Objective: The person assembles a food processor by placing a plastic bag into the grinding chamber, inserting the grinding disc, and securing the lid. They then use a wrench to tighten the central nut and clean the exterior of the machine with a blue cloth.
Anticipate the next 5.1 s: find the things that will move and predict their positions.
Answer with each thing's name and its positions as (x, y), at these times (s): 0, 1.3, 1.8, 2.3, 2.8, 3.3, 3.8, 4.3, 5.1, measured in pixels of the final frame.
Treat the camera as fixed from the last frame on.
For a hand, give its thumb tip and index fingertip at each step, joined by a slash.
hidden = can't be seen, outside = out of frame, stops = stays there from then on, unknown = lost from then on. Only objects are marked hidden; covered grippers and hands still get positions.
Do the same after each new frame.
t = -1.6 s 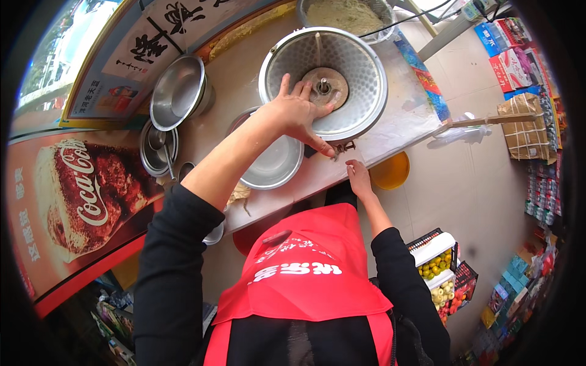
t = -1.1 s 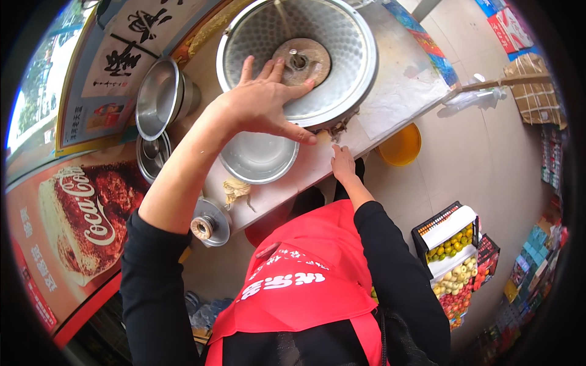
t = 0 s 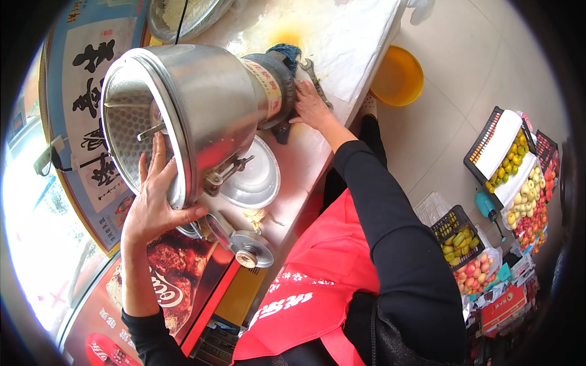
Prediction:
brass shaft sleeve: hidden hidden hidden (300, 61) (333, 50) stops
left hand: (210, 218)/(188, 152) (210, 225)/(177, 151) (203, 264)/(194, 232) (209, 258)/(195, 223) (207, 257)/(191, 221) (205, 257)/(188, 219) (202, 255)/(191, 226) (203, 257)/(192, 225) (205, 255)/(194, 222)
right hand: (290, 122)/(287, 93) (300, 116)/(287, 91) (282, 99)/(267, 87) (310, 77)/(300, 70) (299, 96)/(284, 87) (300, 114)/(290, 107) (319, 84)/(315, 78) (328, 50)/(333, 48) (309, 103)/(307, 100)

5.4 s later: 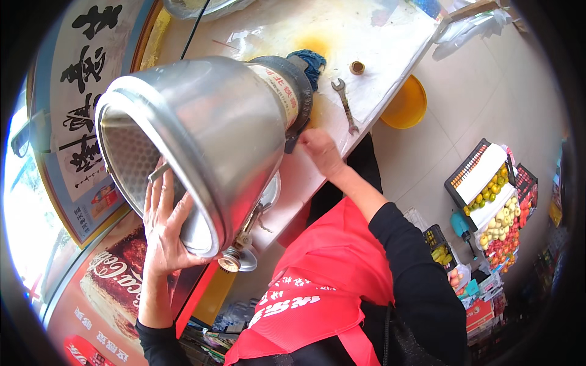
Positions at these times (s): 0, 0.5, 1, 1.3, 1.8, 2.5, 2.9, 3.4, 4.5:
brass shaft sleeve: (357, 68) (357, 68) (357, 68) (357, 68) (367, 38) (179, 92) (194, 115) (196, 116) (191, 125)
left hand: (220, 252)/(193, 188) (237, 235)/(210, 149) (244, 239)/(206, 137) (245, 245)/(211, 130) (257, 201)/(226, 119) (289, 195)/(250, 98) (288, 189)/(246, 101) (288, 183)/(247, 98) (277, 200)/(242, 108)
right hand: (301, 144)/(303, 142) (245, 173)/(244, 169) (342, 94)/(340, 98) (352, 70)/(364, 59) (368, 27)/(367, 29) (196, 93)/(180, 64) (212, 113)/(185, 95) (192, 88)/(186, 96) (338, 79)/(331, 71)

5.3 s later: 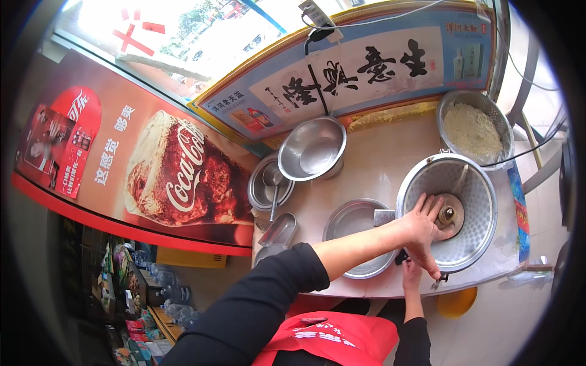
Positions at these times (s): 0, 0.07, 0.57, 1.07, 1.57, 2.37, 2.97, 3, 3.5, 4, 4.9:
small metal nut: hidden hidden hidden hidden (483, 199) (448, 209) stops
right hand: (404, 264)/(409, 259) (390, 261)/(395, 253) (371, 247)/(378, 238) (453, 252)/(455, 249) (482, 205)/(484, 199) (448, 211)/(456, 206) (449, 212)/(457, 203) (449, 212)/(457, 203) (451, 210)/(457, 201) (463, 219)/(459, 200) (461, 223)/(458, 214)

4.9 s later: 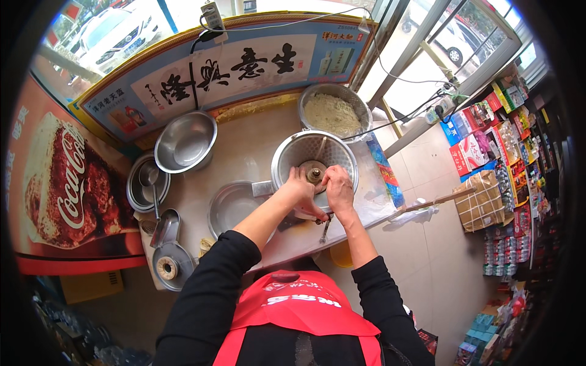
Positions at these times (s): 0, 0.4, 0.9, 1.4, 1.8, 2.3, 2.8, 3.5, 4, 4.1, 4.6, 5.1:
steel open-ended wrench: (325, 230) (325, 230) (325, 230) (325, 230) (325, 230) (325, 230) (325, 230) (325, 230) (325, 224) (324, 224) (285, 241) hidden
left hand: (322, 223)/(322, 183) (324, 224)/(321, 183) (321, 222)/(313, 181) (321, 224)/(317, 185) (322, 222)/(317, 184) (322, 222)/(319, 185) (319, 223)/(314, 186) (317, 225)/(314, 187) (311, 230)/(310, 189) (311, 230)/(311, 189) (320, 227)/(316, 188) (321, 228)/(316, 187)
right hand: (329, 181)/(325, 174) (318, 175)/(319, 169) (315, 171)/(323, 168) (318, 176)/(321, 169) (320, 176)/(319, 169) (316, 176)/(315, 169) (313, 174)/(314, 168) (350, 207)/(350, 208) (319, 231)/(325, 231) (319, 231)/(325, 232) (285, 246)/(288, 240) (243, 209)/(248, 200)

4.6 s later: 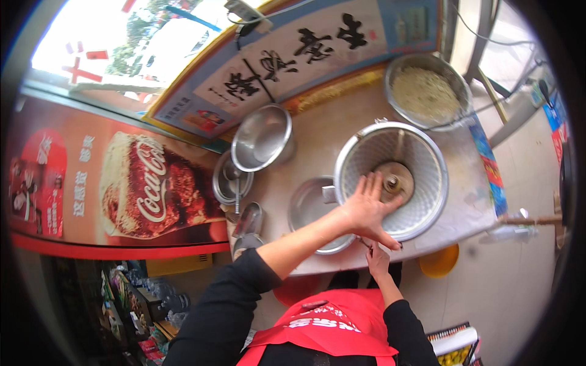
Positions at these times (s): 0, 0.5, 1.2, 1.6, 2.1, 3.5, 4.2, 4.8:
steel open-ended wrench: (367, 245) hidden hidden (469, 182) (410, 169) (421, 185) (417, 165) (422, 153)
right hand: (368, 250)/(372, 244) (325, 208)/(332, 197) (425, 226)/(427, 224) (471, 182)/(475, 174) (419, 167)/(422, 161) (419, 185)/(418, 182) (416, 166)/(409, 160) (421, 158)/(413, 153)

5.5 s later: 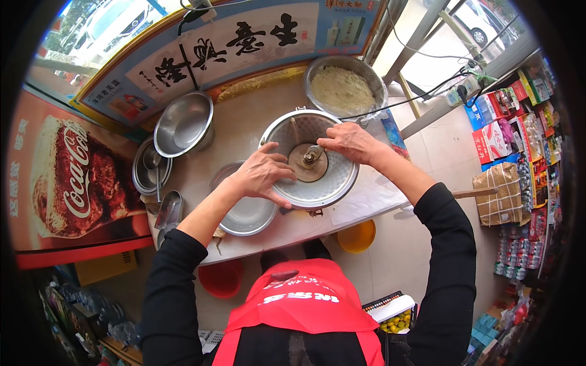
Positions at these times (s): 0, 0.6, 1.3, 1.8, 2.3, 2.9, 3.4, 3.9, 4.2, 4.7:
steel open-ended wrench: (331, 144) (336, 166) (335, 169) (346, 227) hidden hidden hidden hidden hidden hidden
blue cloth: hidden hidden hidden hidden (332, 178) (332, 178) (325, 175) (321, 144) (334, 191) (375, 162)
left hand: (290, 209)/(291, 179) (317, 209)/(302, 187) (320, 206)/(309, 183) (262, 144)/(242, 133) (262, 140)/(242, 123) (254, 152)/(248, 134) (202, 166)/(202, 155) (192, 176)/(188, 164) (187, 174)/(185, 167) (182, 177)/(176, 168)
right hand: (330, 148)/(325, 143) (331, 167)/(330, 163) (328, 169)/(330, 165) (345, 226)/(344, 221) (323, 194)/(324, 187) (341, 212)/(338, 209) (325, 187)/(324, 181) (323, 149)/(321, 143) (325, 195)/(321, 189) (371, 168)/(373, 160)

